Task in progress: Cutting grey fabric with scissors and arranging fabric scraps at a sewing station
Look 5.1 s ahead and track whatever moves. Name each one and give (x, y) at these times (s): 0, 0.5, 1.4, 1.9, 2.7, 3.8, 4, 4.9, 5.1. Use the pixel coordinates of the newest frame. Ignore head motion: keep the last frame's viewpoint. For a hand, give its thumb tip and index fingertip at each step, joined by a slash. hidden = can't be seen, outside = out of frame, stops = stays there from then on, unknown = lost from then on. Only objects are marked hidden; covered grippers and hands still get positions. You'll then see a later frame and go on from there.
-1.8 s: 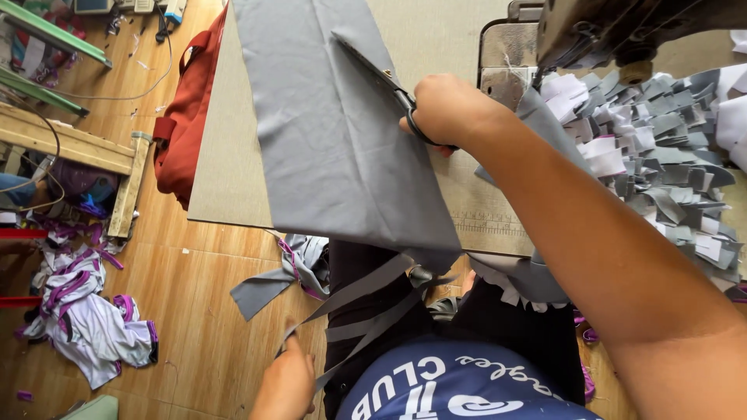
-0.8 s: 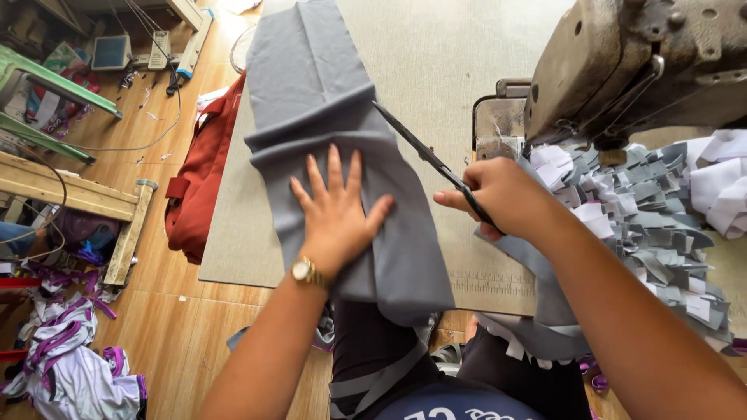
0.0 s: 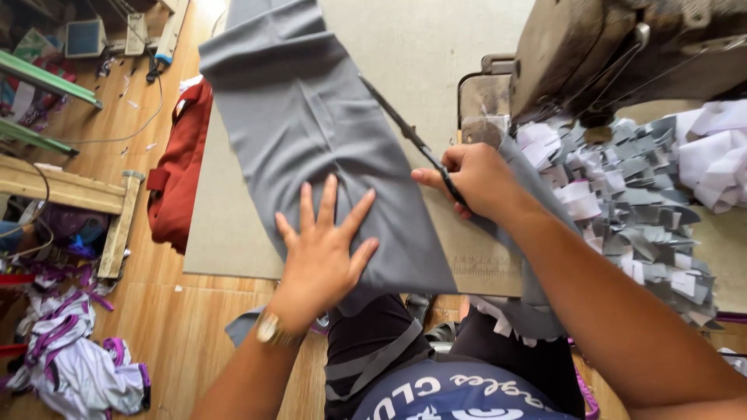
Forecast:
black-handled scissors: (416, 140) (496, 242) (501, 310) (501, 312) (491, 304) (482, 299) (474, 288) (475, 291) (481, 299)
large grey fabric panel: (321, 134) (311, 149) (306, 147) (309, 146) (315, 145) (320, 134) stops
left hand: (375, 243)/(373, 196) (388, 219)/(365, 171) (399, 240)/(369, 182) (403, 248)/(373, 188) (429, 282)/(396, 219) (403, 257)/(363, 202) (411, 269)/(368, 213) (393, 251)/(352, 199) (402, 266)/(362, 213)
right hand: (418, 174)/(442, 183) (508, 313)/(525, 321) (525, 381)/(539, 380) (527, 387)/(552, 398) (503, 374)/(543, 374) (495, 367)/(533, 377) (476, 352)/(513, 360) (485, 353)/(522, 366) (491, 367)/(520, 378)

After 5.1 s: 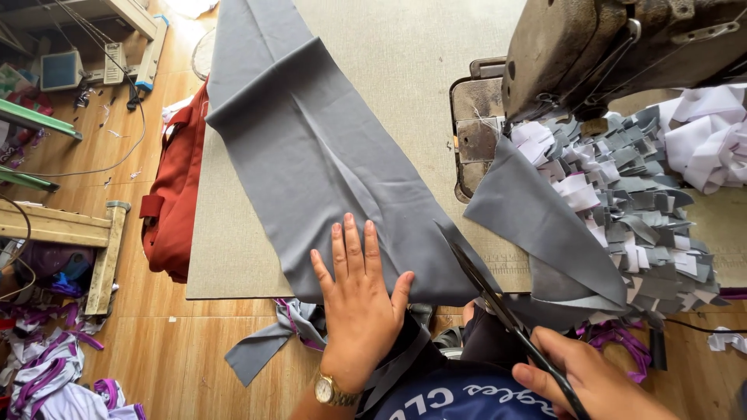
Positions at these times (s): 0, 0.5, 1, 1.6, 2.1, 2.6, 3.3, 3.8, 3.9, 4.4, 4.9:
black-handled scissors: (493, 300) (490, 299) (487, 297) (491, 303) (489, 297) (482, 291) (478, 283) (478, 284) (476, 280) (476, 277) (470, 270)
large grey fabric panel: (321, 146) (319, 146) (324, 151) (330, 154) (332, 159) (331, 158) (340, 164) (341, 169) (341, 169) (346, 177) (349, 178)
left hand: (412, 274)/(368, 223) (388, 223)/(340, 176) (416, 260)/(368, 210) (389, 227)/(346, 181) (410, 254)/(365, 204) (401, 240)/(356, 192) (422, 278)/(381, 225) (409, 252)/(364, 202) (412, 256)/(366, 206) (427, 277)/(378, 225) (435, 266)/(416, 234)
right hand: (510, 367)/(540, 376) (509, 360)/(545, 373) (502, 358)/(544, 368) (511, 365)/(546, 377) (502, 358)/(531, 369) (493, 348)/(520, 358) (491, 339)/(520, 353) (492, 342)/(524, 355) (488, 335)/(522, 348) (486, 326)/(509, 344) (481, 320)/(488, 333)

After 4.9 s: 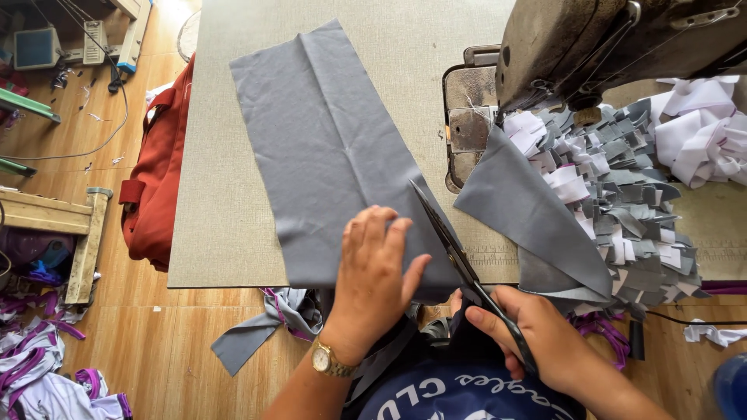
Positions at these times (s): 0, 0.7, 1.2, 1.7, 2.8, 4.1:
black-handled scissors: (460, 261) (444, 221) (434, 203) (414, 172) (374, 117) (345, 74)
left hand: (425, 256)/(406, 224) (452, 274)/(438, 230) (461, 287)/(441, 241) (463, 299)/(451, 234) (462, 303)/(453, 234) (486, 307)/(492, 311)
right hand: (469, 311)/(476, 324) (447, 266)/(482, 291) (432, 241)/(456, 261) (406, 202)/(440, 227) (359, 135)/(393, 164) (339, 122)/(370, 103)

